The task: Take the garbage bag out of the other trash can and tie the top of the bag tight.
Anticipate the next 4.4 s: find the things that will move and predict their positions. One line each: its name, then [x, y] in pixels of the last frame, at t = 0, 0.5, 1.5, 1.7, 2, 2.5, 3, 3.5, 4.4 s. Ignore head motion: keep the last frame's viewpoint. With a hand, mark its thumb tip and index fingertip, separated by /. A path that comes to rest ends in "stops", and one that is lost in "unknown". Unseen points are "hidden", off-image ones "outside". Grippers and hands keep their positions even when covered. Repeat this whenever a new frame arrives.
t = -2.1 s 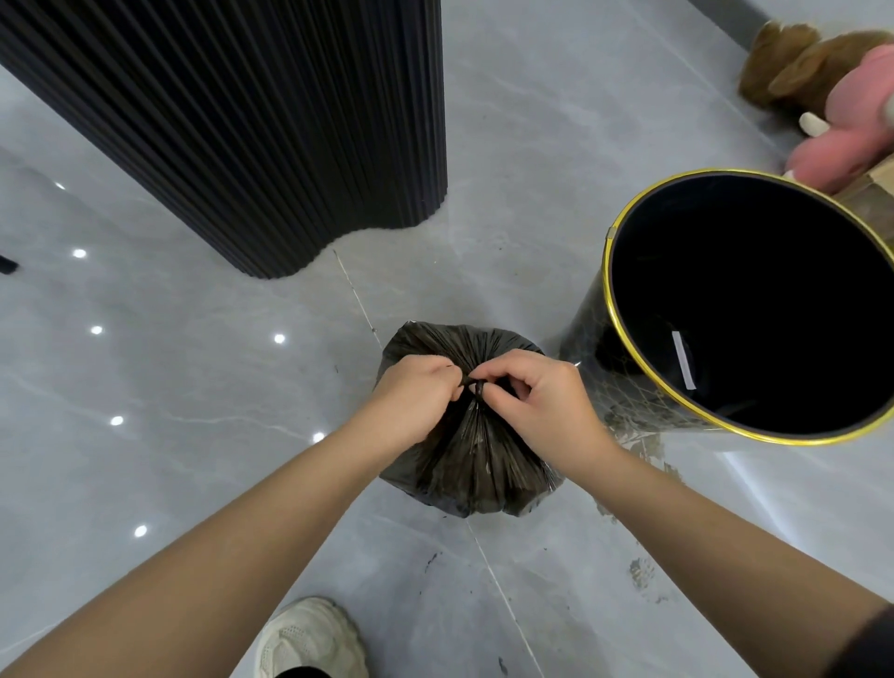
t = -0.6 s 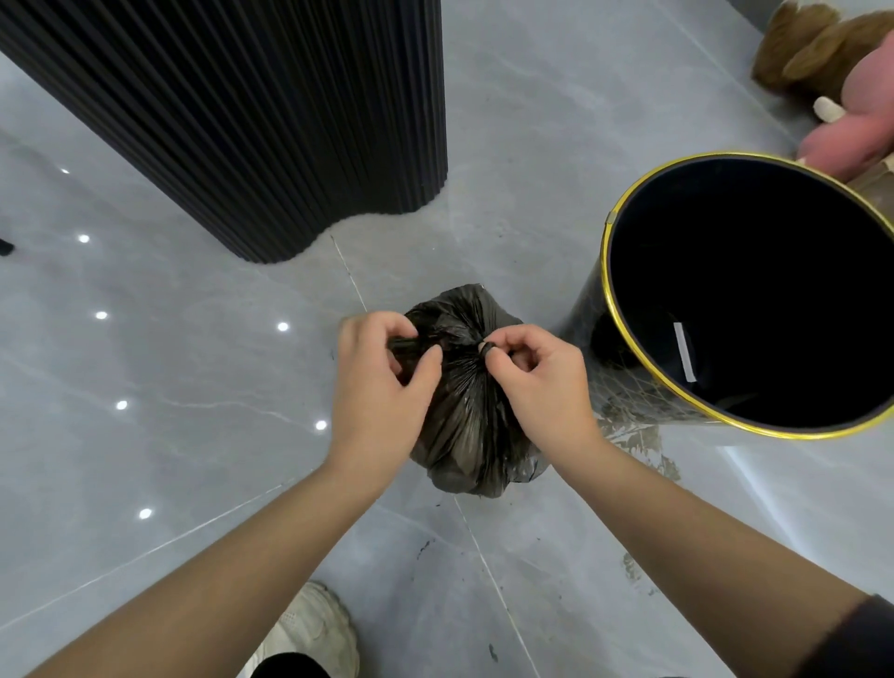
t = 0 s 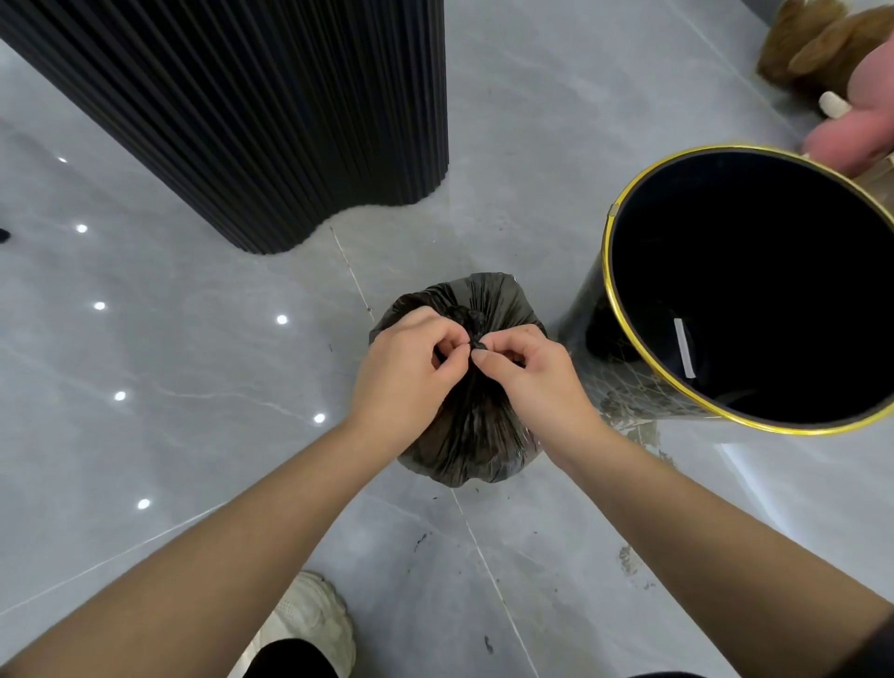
black garbage bag: [465, 377] [449, 376] [460, 356] [459, 350] [459, 352] [428, 380] [435, 378] [438, 387] [427, 376]
left hand: [464, 346]/[468, 349] [465, 347]/[467, 348] [464, 335]/[466, 337] [449, 343]/[453, 344] [445, 341]/[450, 343] [412, 343]/[413, 347] [424, 360]/[429, 362] [427, 359]/[435, 361] [377, 358]/[374, 356]
right hand: [473, 352]/[468, 353] [483, 337]/[468, 342] [480, 338]/[469, 337] [466, 346]/[457, 348] [456, 369]/[476, 325] [456, 350]/[460, 356] [449, 358]/[441, 348] [450, 358]/[445, 350] [469, 369]/[469, 369]

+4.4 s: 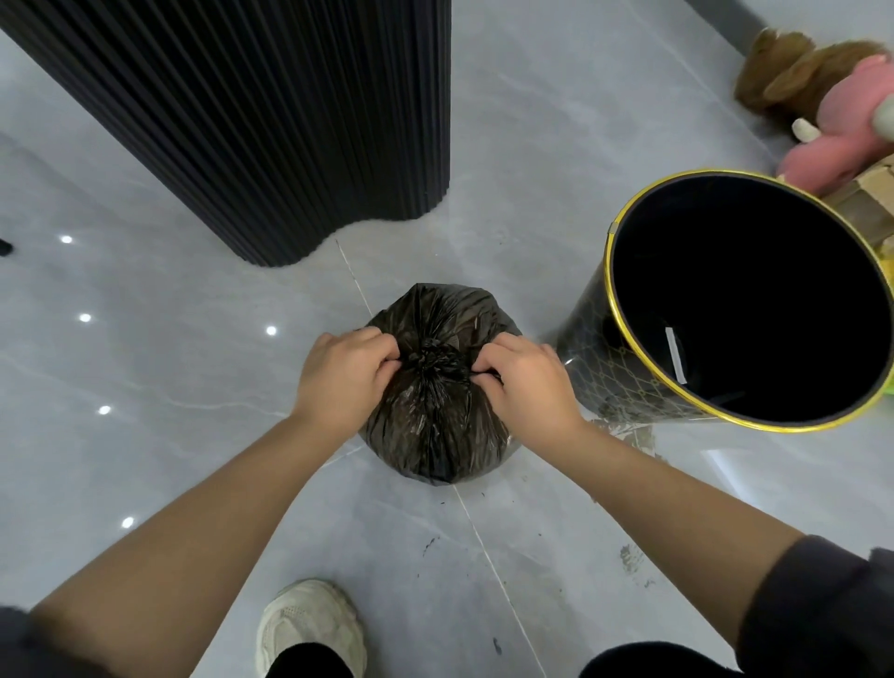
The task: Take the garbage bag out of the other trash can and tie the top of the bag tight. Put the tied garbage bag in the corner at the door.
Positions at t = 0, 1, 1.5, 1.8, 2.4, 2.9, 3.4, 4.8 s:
black garbage bag: [439, 383] hidden hidden hidden hidden hidden hidden outside

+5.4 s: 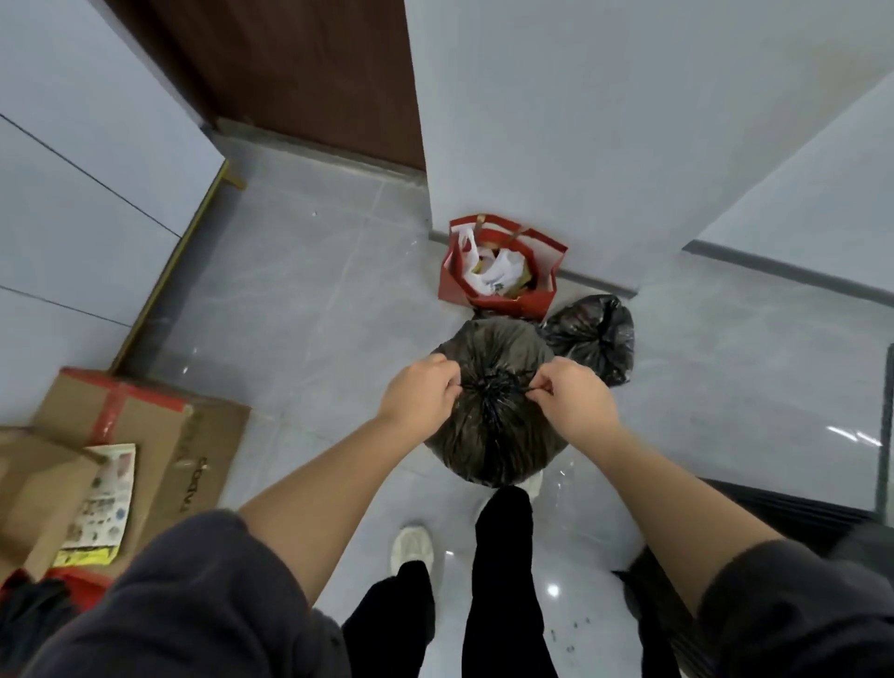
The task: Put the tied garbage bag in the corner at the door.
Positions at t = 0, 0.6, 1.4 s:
black garbage bag: [496, 400] [582, 336] [584, 326]
left hand: [456, 383]/[452, 390] [557, 332]/[553, 335] [559, 326]/[555, 325]
right hand: [531, 390]/[534, 395] [604, 333]/[604, 336] [592, 317]/[590, 313]

